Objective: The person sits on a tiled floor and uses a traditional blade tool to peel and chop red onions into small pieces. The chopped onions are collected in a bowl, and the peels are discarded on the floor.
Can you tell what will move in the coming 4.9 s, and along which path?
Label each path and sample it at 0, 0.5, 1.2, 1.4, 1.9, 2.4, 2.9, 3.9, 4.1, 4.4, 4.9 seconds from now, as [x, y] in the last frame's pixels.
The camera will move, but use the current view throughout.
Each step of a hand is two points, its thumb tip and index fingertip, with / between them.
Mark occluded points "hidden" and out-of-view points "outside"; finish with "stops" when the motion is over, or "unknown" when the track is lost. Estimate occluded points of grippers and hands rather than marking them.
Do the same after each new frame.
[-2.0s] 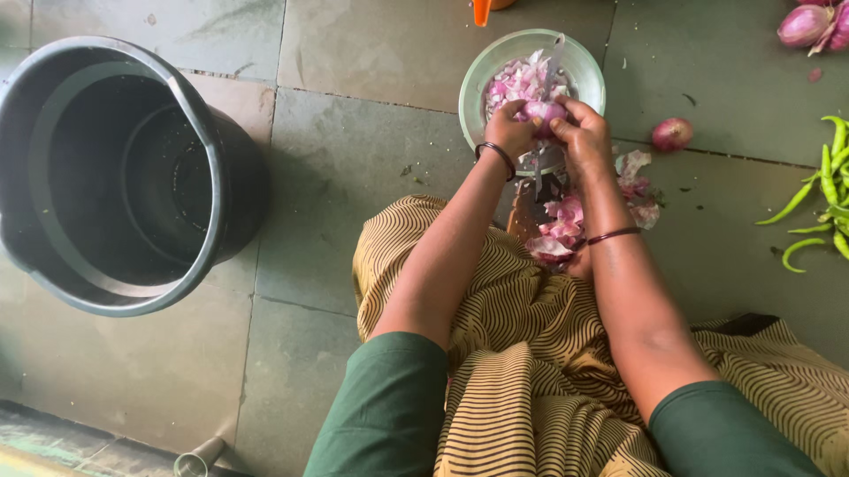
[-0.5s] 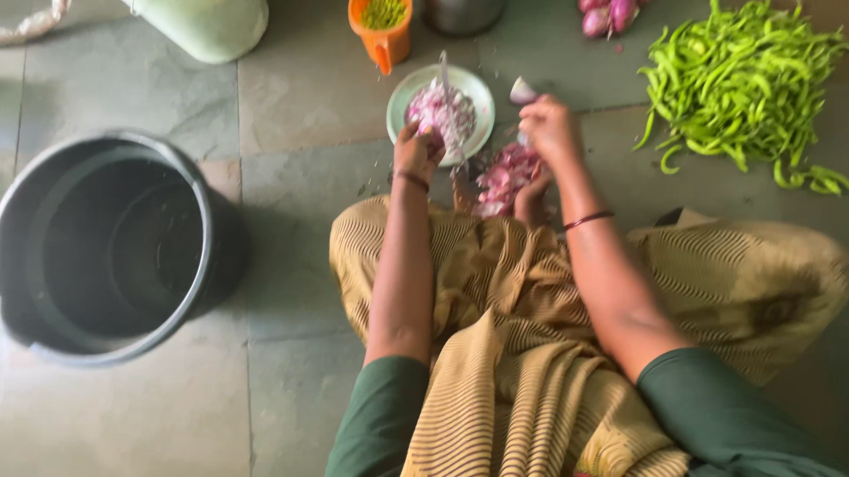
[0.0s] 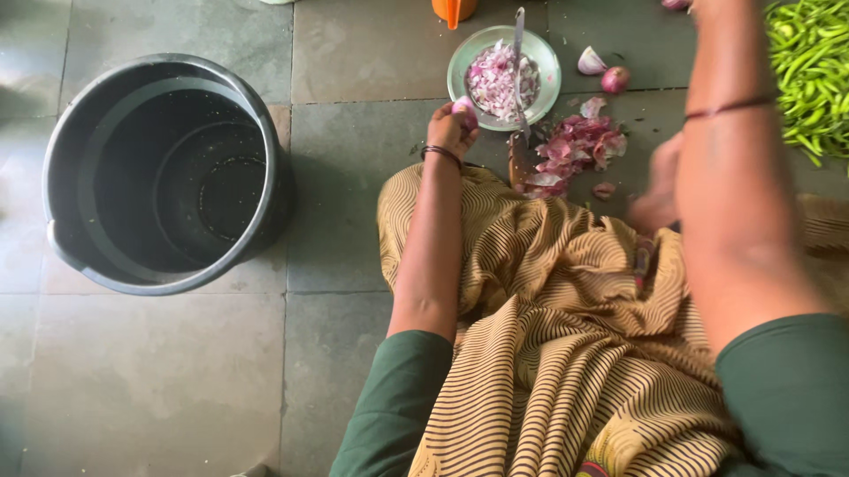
pale green bowl of chopped onion: [504, 78] [504, 78] [504, 78] [504, 78] [504, 78] [504, 78] [504, 78] [504, 78] [504, 78] [504, 78] [504, 61]
peeled red onion half: [464, 114] [475, 95] [512, 64] [518, 63] [514, 62] [511, 69] [512, 63] [505, 70] [516, 56] [533, 35] [573, 30]
left hand: [463, 112]/[460, 102] [475, 83]/[468, 76] [505, 72]/[504, 71] [511, 77]/[508, 71] [511, 73]/[502, 57] [509, 82]/[502, 70] [512, 80]/[502, 63] [499, 64]/[502, 75] [509, 62]/[505, 60] [522, 51]/[523, 48] [455, 77]/[441, 47]

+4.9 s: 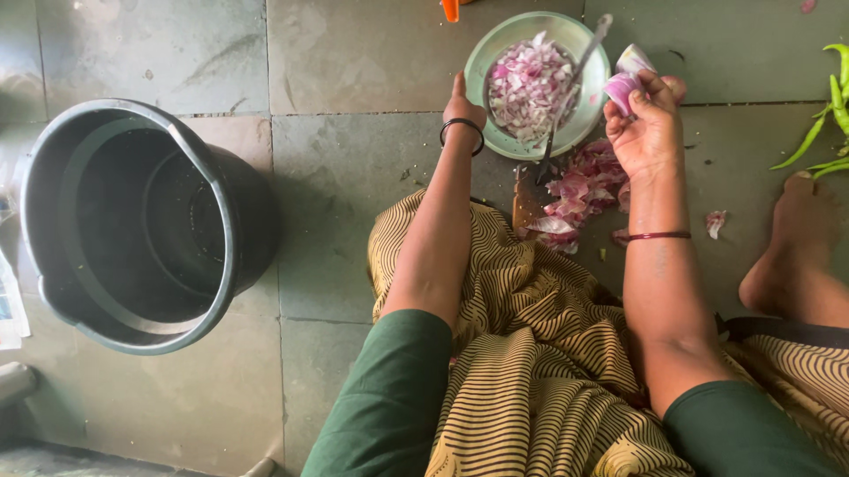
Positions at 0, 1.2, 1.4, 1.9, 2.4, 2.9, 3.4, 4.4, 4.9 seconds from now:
peeled red onion half: [624, 91] [550, 119] [562, 117] [543, 124] [552, 106] [550, 123] stops
left hand: [475, 111]/[459, 71] [502, 112]/[502, 105] [476, 115]/[473, 115] [524, 125]/[520, 120] [530, 115]/[526, 112] [541, 126]/[540, 130] [536, 127]/[536, 127] [538, 119]/[538, 125] [533, 126]/[535, 129]
right hand: [633, 92]/[643, 74] [550, 126]/[555, 98] [566, 121]/[575, 96] [550, 129]/[550, 106] [544, 115]/[547, 92] [548, 130]/[548, 108] [546, 135]/[545, 114] [548, 124]/[544, 110] [549, 132]/[545, 112]

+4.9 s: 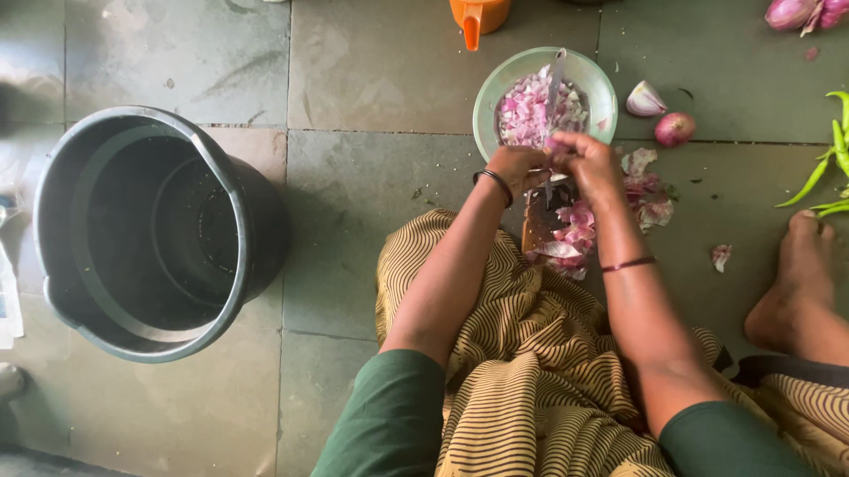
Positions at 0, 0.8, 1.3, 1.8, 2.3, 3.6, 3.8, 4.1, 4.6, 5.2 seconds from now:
peeled red onion half: [557, 147] [553, 154] [558, 150] [577, 125] [558, 139] [556, 134] hidden hidden hidden hidden
peeled red onion half: [645, 99] [645, 99] [645, 99] [645, 99] [645, 99] [645, 99] [645, 99] [637, 111] [577, 141] [568, 151]
left hand: [542, 146]/[543, 148] [548, 167]/[548, 160] [558, 156]/[554, 148] [542, 136]/[541, 117] [548, 138]/[547, 138] [545, 137]/[544, 131] [542, 116]/[537, 106] [518, 103]/[518, 98] [556, 146]/[555, 142] [562, 166]/[547, 141]
right hand: [558, 152]/[555, 133] [554, 155]/[554, 138] [569, 154]/[565, 143] [576, 128]/[576, 113] [563, 136]/[561, 126] [564, 139]/[562, 130] [600, 117]/[591, 103] [639, 116]/[634, 93] [586, 146]/[587, 119] [563, 162]/[568, 137]

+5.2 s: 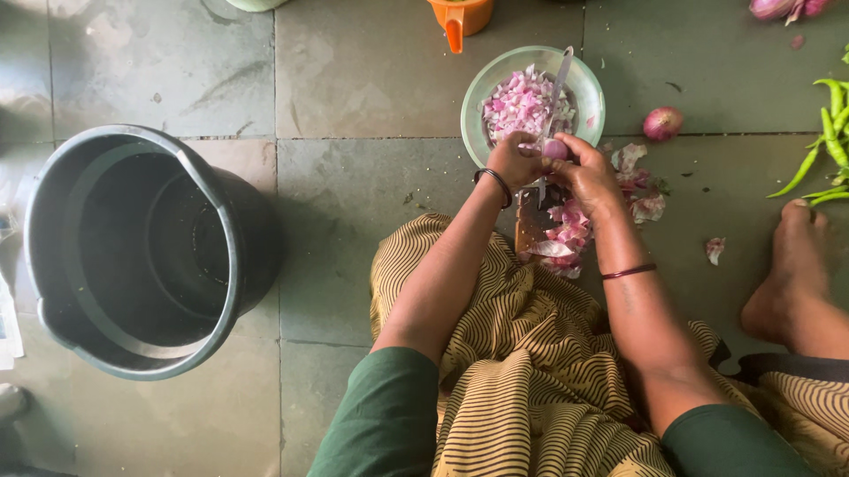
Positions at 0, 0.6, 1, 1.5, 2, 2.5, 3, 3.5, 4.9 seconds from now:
peeled red onion half: [554, 150] [553, 139] [539, 137] [537, 134] [543, 140] [549, 145] [553, 138] [550, 133] [544, 138]
left hand: [551, 165]/[535, 141] [550, 157]/[540, 126] [536, 139]/[531, 126] [539, 145]/[528, 130] [528, 135]/[528, 131] [539, 148]/[537, 149] [534, 143]/[533, 142] [527, 134]/[524, 130] [529, 141]/[529, 139]
right hand: [550, 161]/[554, 136] [549, 155]/[558, 128] [541, 138]/[541, 130] [539, 147]/[544, 126] [557, 146]/[559, 130] [551, 150]/[554, 127] [554, 149]/[557, 126] [549, 135]/[551, 112] [547, 148]/[546, 126]

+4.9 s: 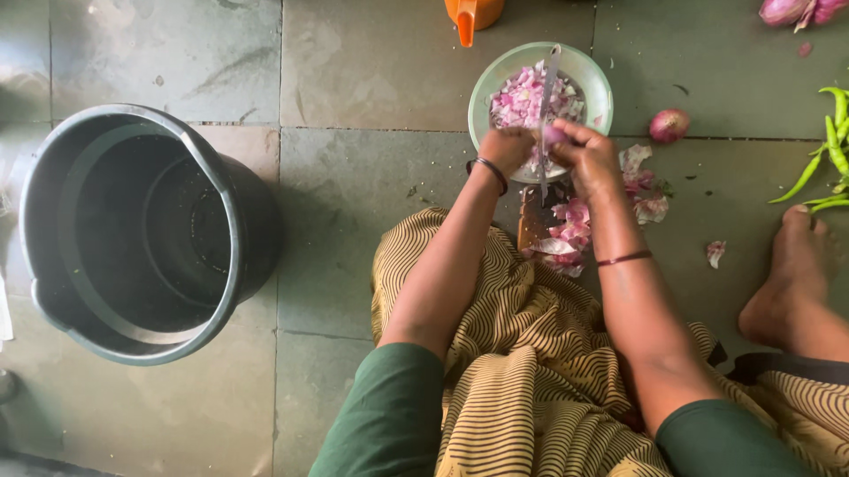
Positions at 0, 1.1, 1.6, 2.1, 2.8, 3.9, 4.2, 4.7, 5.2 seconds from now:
peeled red onion half: [552, 135] [549, 129] [553, 139] [559, 125] [559, 117] [556, 141] [553, 125] [551, 140] [573, 114]
left hand: [536, 138]/[536, 135] [537, 135]/[533, 134] [547, 145]/[546, 145] [533, 121]/[533, 113] [535, 127]/[527, 105] [551, 147]/[550, 146] [544, 128]/[538, 122] [547, 144]/[549, 145] [531, 120]/[533, 94]
right hand: [555, 145]/[555, 123] [553, 132]/[552, 116] [554, 145]/[552, 132] [559, 133]/[558, 115] [559, 118]/[558, 101] [559, 146]/[556, 132] [555, 125]/[551, 115] [555, 143]/[553, 132] [570, 117]/[571, 97]

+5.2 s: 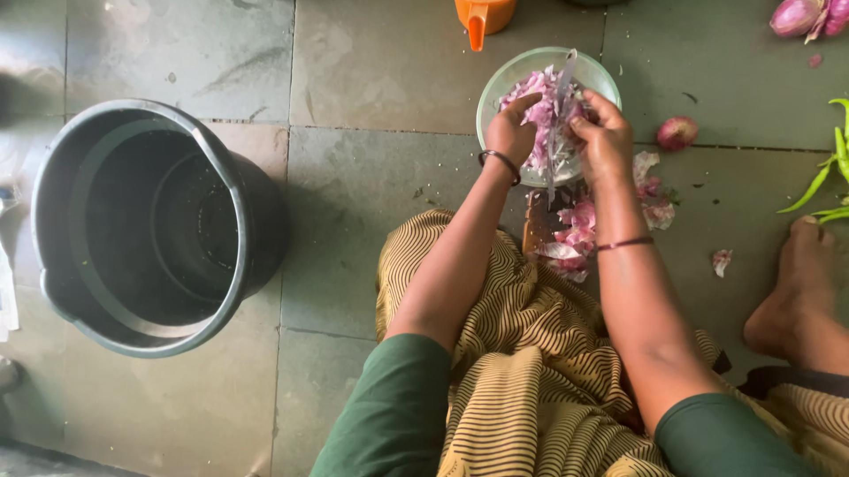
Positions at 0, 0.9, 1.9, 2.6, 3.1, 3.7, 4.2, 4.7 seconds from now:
pale green bowl of chopped onion: [549, 117] [549, 117] [549, 117] [549, 117] [549, 117] [549, 117] [570, 96] [770, 1]
peeled red onion half: [576, 117] [556, 145] [553, 141] [555, 143] [570, 120] hidden hidden hidden
left hand: [534, 122]/[536, 96] [552, 158]/[546, 140] [551, 144]/[547, 133] [554, 145]/[553, 145] [538, 123]/[547, 106] [509, 101]/[510, 85] [494, 89]/[499, 84] [493, 90]/[497, 86]
right hand: [572, 119]/[574, 99] [559, 154]/[559, 138] [558, 148]/[558, 137] [562, 145]/[562, 136] [577, 121]/[576, 106] [619, 131]/[630, 114] [612, 135]/[616, 127] [797, 83]/[825, 60]

